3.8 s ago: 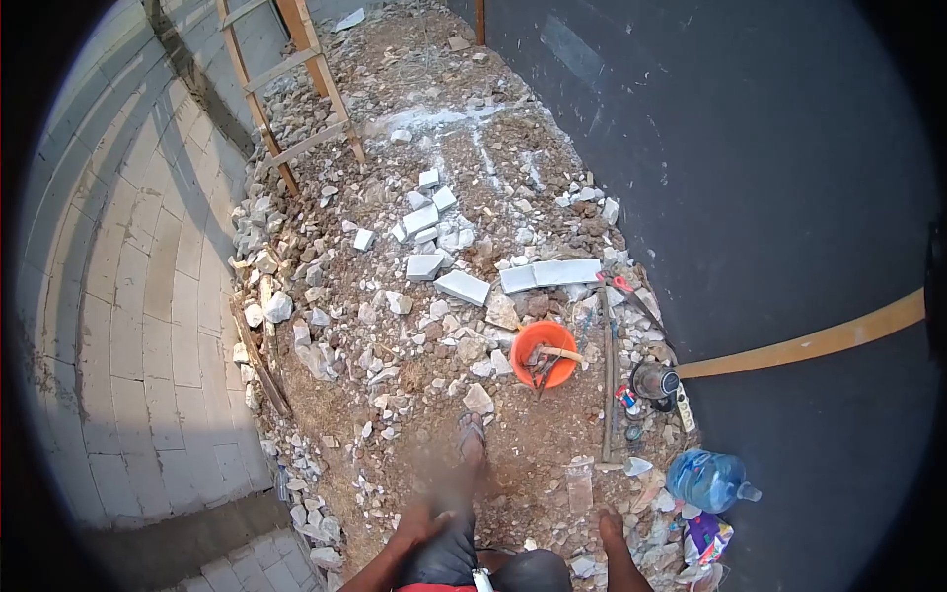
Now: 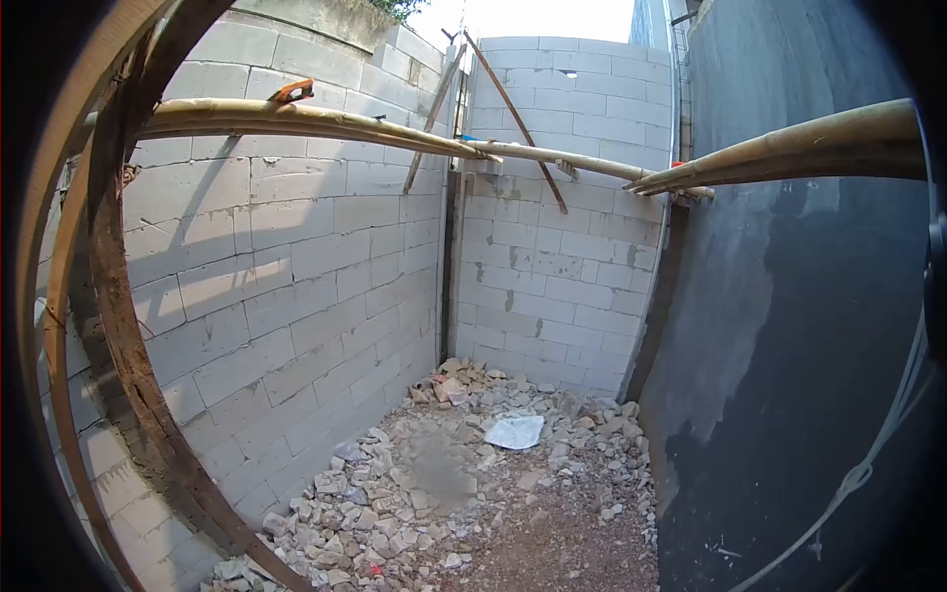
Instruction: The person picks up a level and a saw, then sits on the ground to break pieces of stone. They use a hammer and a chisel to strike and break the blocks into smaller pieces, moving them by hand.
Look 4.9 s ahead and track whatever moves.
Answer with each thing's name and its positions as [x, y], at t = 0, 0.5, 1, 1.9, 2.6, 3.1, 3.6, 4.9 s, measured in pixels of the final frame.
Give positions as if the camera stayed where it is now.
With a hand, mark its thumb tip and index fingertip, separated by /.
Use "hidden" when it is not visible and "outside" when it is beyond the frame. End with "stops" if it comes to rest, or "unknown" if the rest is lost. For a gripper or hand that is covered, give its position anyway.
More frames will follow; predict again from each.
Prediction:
hammer with black and orange handle: hidden hidden hidden [489, 143] [489, 143] [506, 140] [507, 150] [446, 154]

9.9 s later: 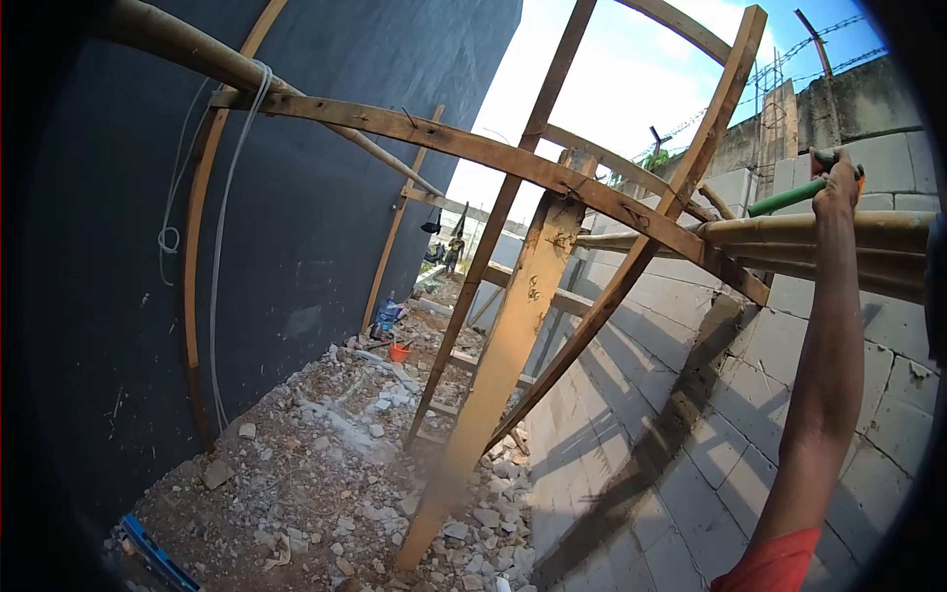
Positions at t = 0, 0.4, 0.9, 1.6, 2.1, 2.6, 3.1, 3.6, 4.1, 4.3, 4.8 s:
hammer with black and orange handle: hidden hidden hidden [202, 587] [227, 510] [265, 416] [307, 345] [349, 337] [370, 359] [372, 369] [370, 370]
blue spirit level: hidden outside outside [214, 586] [239, 494] [276, 404] [315, 334] [355, 327] [374, 350] [376, 360] [368, 366]
hand saw with orange and black handle: [726, 235] [656, 263] outside [363, 519] [355, 433] [370, 390] [395, 371] [411, 380] [412, 398] [405, 404] [408, 390]
green-handled pincers: hidden hidden hidden [402, 545] [363, 441] [370, 389] [390, 363] [399, 365] hidden hidden hidden

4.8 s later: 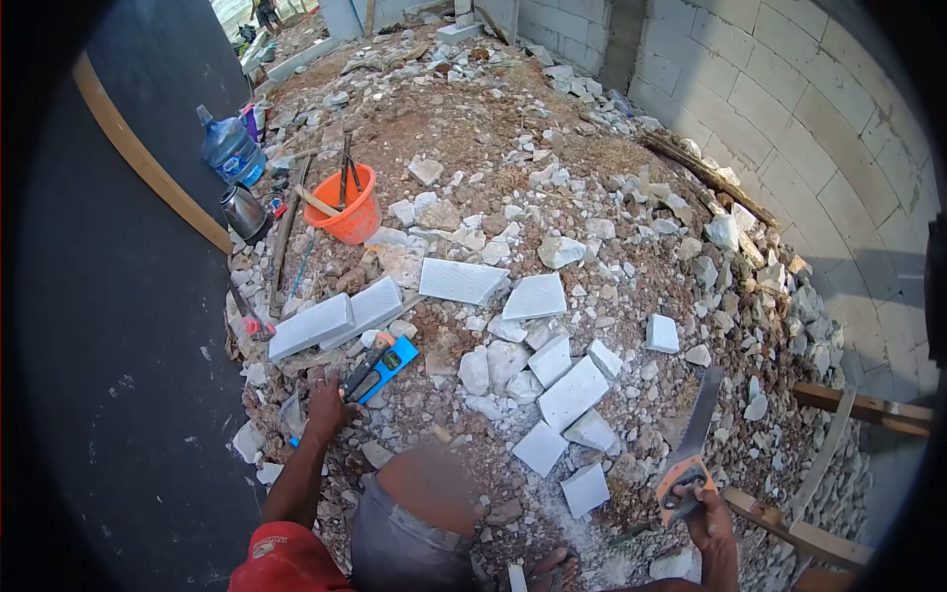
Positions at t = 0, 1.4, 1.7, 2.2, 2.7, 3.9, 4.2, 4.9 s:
hammer with black and orange handle: [364, 370] [402, 449] stops
hand saw with orange and black handle: [692, 444] [736, 469] [736, 469] [736, 469] [736, 469] [736, 469] [723, 465] [682, 450]
green-handled pincers: hidden [628, 497] [638, 591] stops
long white block: [311, 326] [342, 290] [424, 280] [545, 374] [538, 404] [518, 413] stops
long white block: [371, 306] [371, 306] [371, 306] [371, 306] [371, 306] hidden hidden [505, 374]
wedge-shaped white block piece: [592, 432] [592, 432] [592, 432] [592, 432] [650, 430] stops
left hand: [358, 403]/[336, 374] [359, 291]/[338, 251] [383, 262]/[393, 232] [512, 350]/[501, 349] [498, 415]/[488, 386] unknown
right hand: [697, 487]/[691, 485] [607, 520]/[633, 501] [642, 576]/[671, 568] [633, 496]/[658, 470] [650, 453]/[678, 425] unknown

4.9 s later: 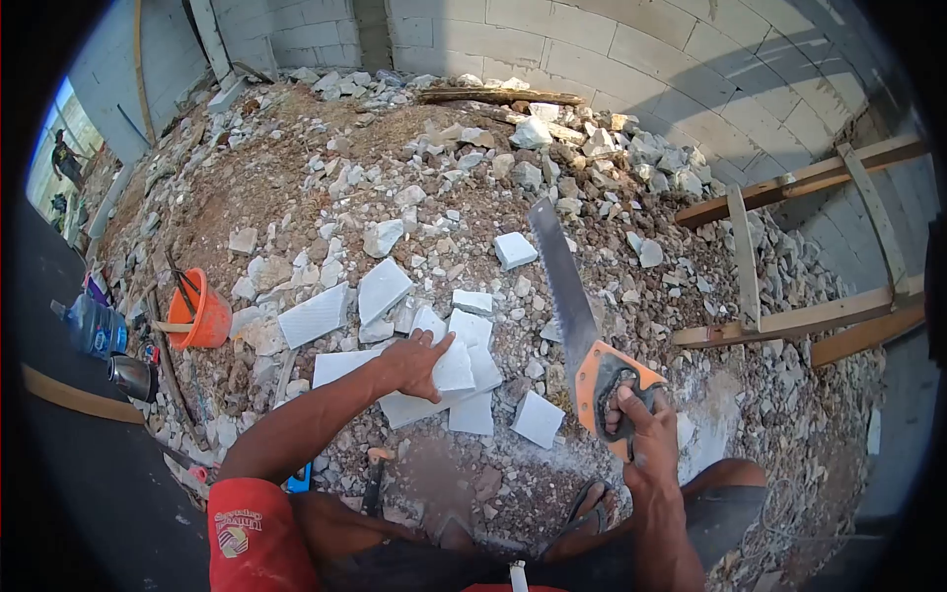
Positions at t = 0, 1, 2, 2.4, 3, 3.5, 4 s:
hand saw with orange and black handle: [583, 333] [610, 373] [615, 358] stops
long white block: [391, 370] [431, 374] [399, 354] [346, 377] [336, 362] stops
medium rectangular white block: [471, 332] [471, 332] [471, 332] [471, 332] [465, 352] [462, 325] [443, 318]
small square white block: [539, 419] [539, 419] [539, 419] [523, 412] [512, 320] [502, 319] [478, 330]
left hand: [433, 397]/[446, 328] [416, 381]/[435, 319] [450, 393]/[448, 349] [391, 360]/[389, 336] [475, 336]/[448, 309] [474, 343]/[435, 288] [435, 350]/[431, 280]
right hand: [621, 387]/[626, 381] [628, 423]/[628, 424] [597, 426]/[611, 404] [505, 431]/[523, 380] [524, 342]/[551, 306] [500, 341]/[514, 291] [490, 353]/[490, 305]

